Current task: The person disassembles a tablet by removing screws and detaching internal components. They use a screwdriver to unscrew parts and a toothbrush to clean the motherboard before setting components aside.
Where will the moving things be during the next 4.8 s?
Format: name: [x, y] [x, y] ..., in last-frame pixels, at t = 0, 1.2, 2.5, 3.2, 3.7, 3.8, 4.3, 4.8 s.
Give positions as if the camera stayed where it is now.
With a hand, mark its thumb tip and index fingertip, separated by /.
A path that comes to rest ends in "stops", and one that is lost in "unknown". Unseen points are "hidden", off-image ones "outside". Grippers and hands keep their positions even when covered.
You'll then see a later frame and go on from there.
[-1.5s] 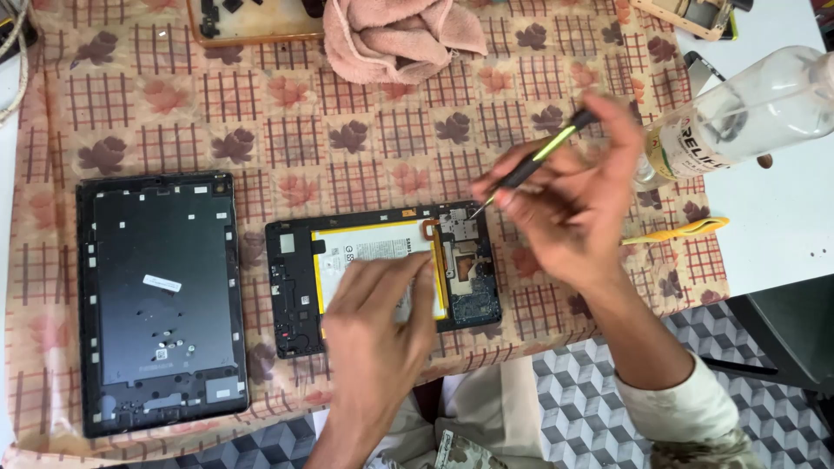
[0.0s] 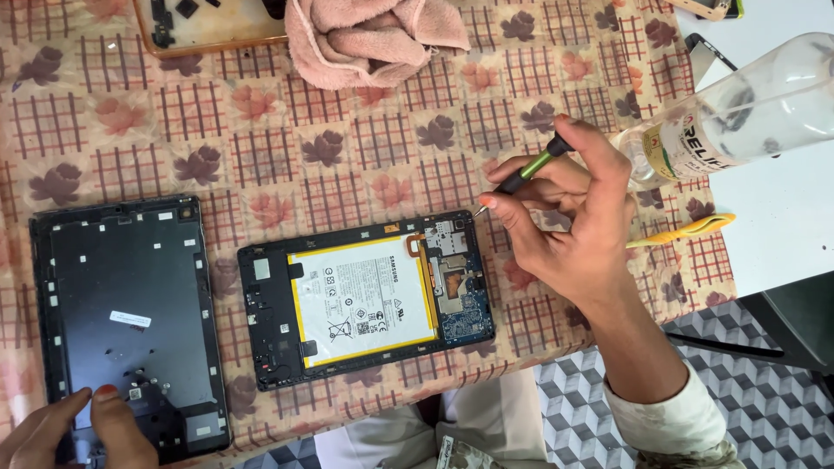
black and green screwdriver: [524, 173] [495, 198] [489, 230] [487, 214] [492, 211] [493, 221] stops
left hand: [110, 394]/[85, 384] [405, 334]/[384, 315] [454, 323]/[430, 293] [474, 295]/[458, 259] [474, 296]/[450, 244] [473, 299]/[452, 249] [467, 297]/[448, 249] [464, 295]/[444, 251]
right hand: [494, 194]/[564, 123] [472, 223]/[512, 150] [482, 249]/[497, 206] [477, 242]/[489, 177] [481, 243]/[494, 165] [476, 249]/[494, 178] [470, 248]/[488, 180] [477, 249]/[493, 185]

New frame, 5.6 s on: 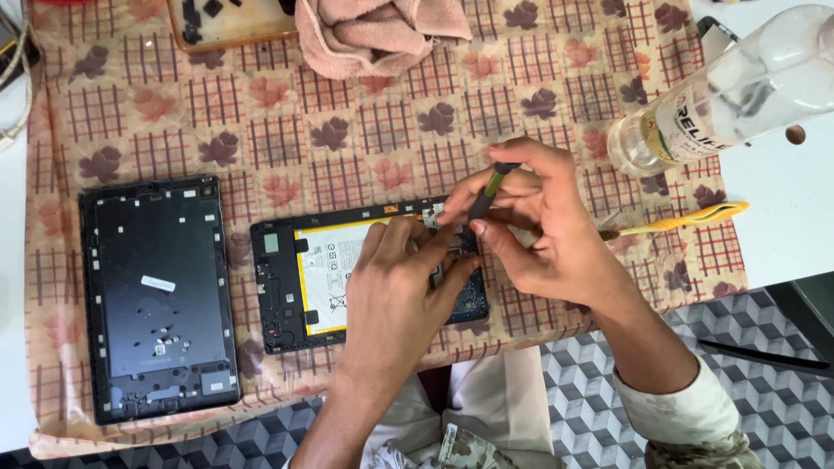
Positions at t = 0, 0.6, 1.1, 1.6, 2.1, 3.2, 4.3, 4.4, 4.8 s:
black and green screwdriver: [486, 193] [505, 179] [513, 177] [527, 171] [522, 175] [530, 183] [542, 176] [547, 174] [549, 182]
black and silver module with metal bracket: [434, 215] [434, 215] [434, 215] [434, 215] [434, 215] [439, 224] [368, 190] stops
left hand: [470, 268]/[450, 228] [462, 252]/[449, 227] [439, 258]/[435, 247] [126, 377]/[122, 362] [130, 380]/[127, 359] [429, 277]/[420, 226] [350, 214]/[337, 174] [338, 211]/[326, 173] [339, 215]/[324, 191]
right hand: [477, 223]/[493, 153] [482, 222]/[527, 127] [492, 209]/[548, 113] [498, 188]/[552, 124] [495, 194]/[544, 134] [497, 198]/[561, 142] [511, 189]/[584, 142] [513, 187]/[590, 141] [515, 193]/[585, 148]

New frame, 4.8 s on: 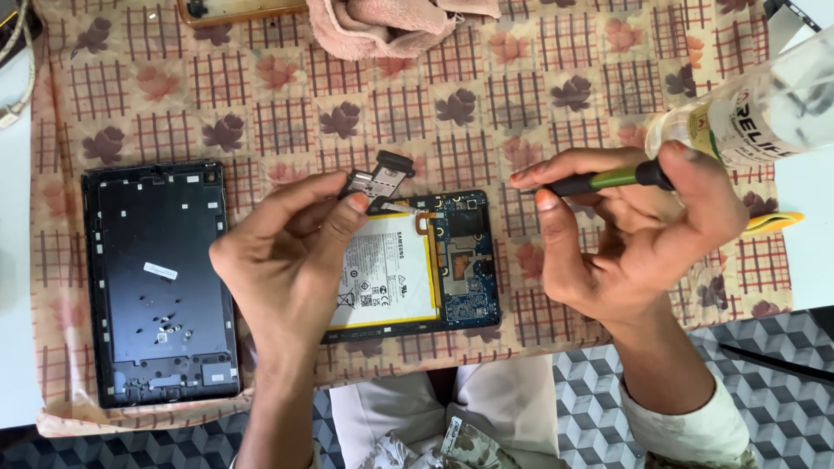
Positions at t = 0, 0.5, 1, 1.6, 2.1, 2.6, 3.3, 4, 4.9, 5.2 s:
black and green screwdriver: [599, 181] [605, 183] [608, 180] [538, 274] [552, 270] [516, 254] [558, 280] [569, 286] [535, 338] [517, 304]
black and silver module with metal bracket: [379, 181] [409, 196] [447, 230] [469, 278] [457, 227] [451, 204] [563, 213] stops
left hand: [353, 201]/[337, 175] [392, 229]/[388, 222] [425, 276]/[419, 261] [435, 302]/[426, 278] [419, 246]/[392, 227] [416, 238]/[374, 192] [485, 345]/[477, 218] [482, 344]/[479, 222] [440, 350]/[424, 212] [439, 344]/[432, 222]
right hand: [554, 189]/[654, 147] [559, 189]/[669, 154] [560, 185]/[658, 143] [514, 242]/[520, 209] [501, 237]/[508, 214] [513, 230]/[492, 212] [562, 269]/[562, 254] [569, 271]/[573, 267] [478, 371]/[488, 276] [475, 346]/[469, 248]

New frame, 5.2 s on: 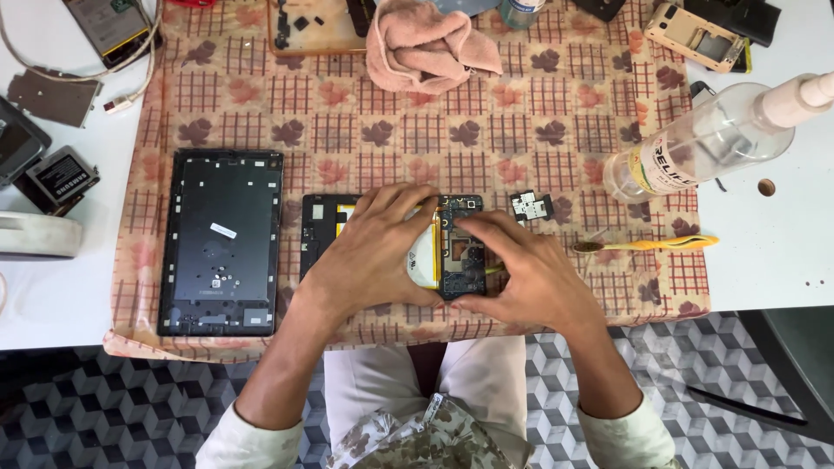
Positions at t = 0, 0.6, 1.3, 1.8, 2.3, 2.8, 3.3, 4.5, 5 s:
black and green screwdriver: [494, 270] [494, 272] [547, 310] [517, 299] [516, 278] [526, 276] [526, 283] [489, 260] [490, 257]
left hand: [432, 301]/[435, 202] [433, 299]/[435, 204] [436, 302]/[431, 193] [434, 298]/[433, 192] [438, 303]/[434, 193] [441, 301]/[435, 200] [424, 226]/[423, 213] [442, 227]/[425, 237] [441, 234]/[421, 244]
right hand: [460, 307]/[461, 222] [455, 304]/[465, 222] [496, 284]/[517, 245] [489, 295]/[485, 243] [482, 299]/[478, 255] [488, 303]/[496, 265] [484, 303]/[493, 264] [470, 260]/[474, 226] [468, 260]/[475, 226]

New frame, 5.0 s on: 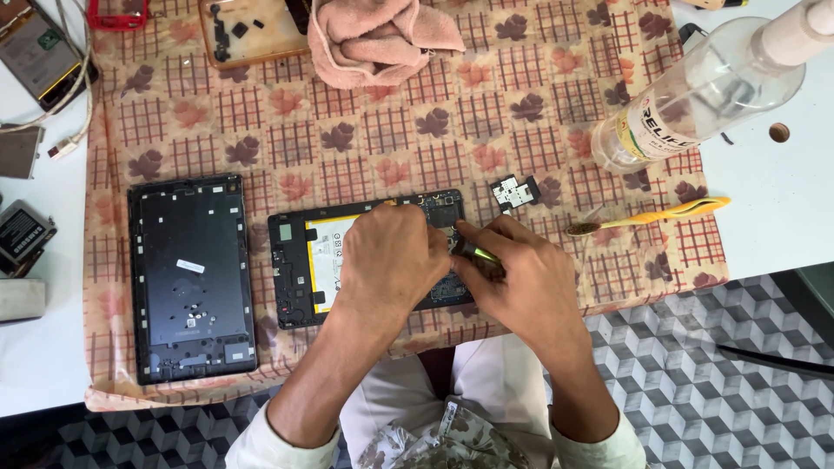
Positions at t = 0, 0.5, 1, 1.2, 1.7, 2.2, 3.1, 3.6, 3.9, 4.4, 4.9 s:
black and green screwdriver: [481, 254] [481, 255] [481, 250] [484, 252] [486, 251] [482, 250] [484, 249] [485, 248] [481, 244] [510, 229] [654, 225]
blue motherboard: [446, 240] [446, 240] [446, 240] [446, 240] [446, 240] [446, 240] [446, 240] [442, 246] [444, 249] [457, 248] [571, 221]
left hand: [429, 234]/[410, 246] [434, 237]/[411, 244] [435, 231]/[417, 242] [411, 226]/[396, 243] [423, 248]/[401, 249] [429, 245]/[404, 246] [400, 234]/[394, 238] [415, 247]/[410, 227] [416, 251]/[415, 231] [413, 251]/[412, 236] [416, 246]/[412, 229]
right hand: [458, 261]/[462, 223] [459, 261]/[460, 224] [453, 259]/[458, 224] [449, 259]/[457, 222] [452, 260]/[457, 224] [454, 258]/[457, 219] [447, 256]/[455, 222] [449, 258]/[458, 219] [450, 259]/[464, 220] [467, 248]/[473, 227] [599, 219]/[613, 203]

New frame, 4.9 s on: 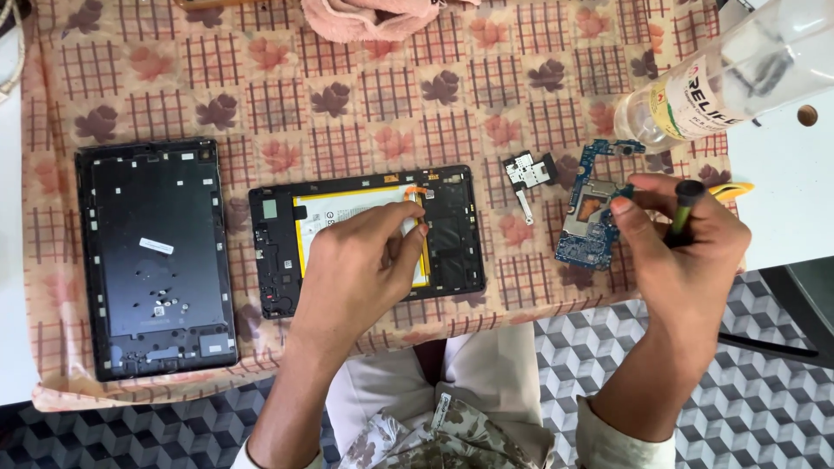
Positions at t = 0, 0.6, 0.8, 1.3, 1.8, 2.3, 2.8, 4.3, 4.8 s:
black and green screwdriver: [682, 215] [674, 247] [668, 248] [663, 251] [656, 252] [656, 251] [649, 249] [628, 240] [508, 256]
blue motherboard: [593, 207] [577, 208] [577, 208] [577, 208] [577, 208] [577, 208] [577, 208] [572, 218] [465, 239]
left hand: [421, 231]/[416, 211] [429, 224]/[419, 216] [428, 221]/[411, 201] [422, 228]/[405, 200] [423, 230]/[408, 190] [424, 196]/[406, 202] [405, 192]/[396, 201] [416, 216]/[419, 198] [413, 208]/[413, 199]
right hand: [621, 206]/[637, 189] [652, 212]/[670, 217] [649, 217]/[663, 230] [644, 217]/[663, 228] [636, 221]/[658, 235] [635, 221]/[658, 233] [631, 219]/[652, 234] [574, 223]/[629, 195] [479, 248]/[491, 212]

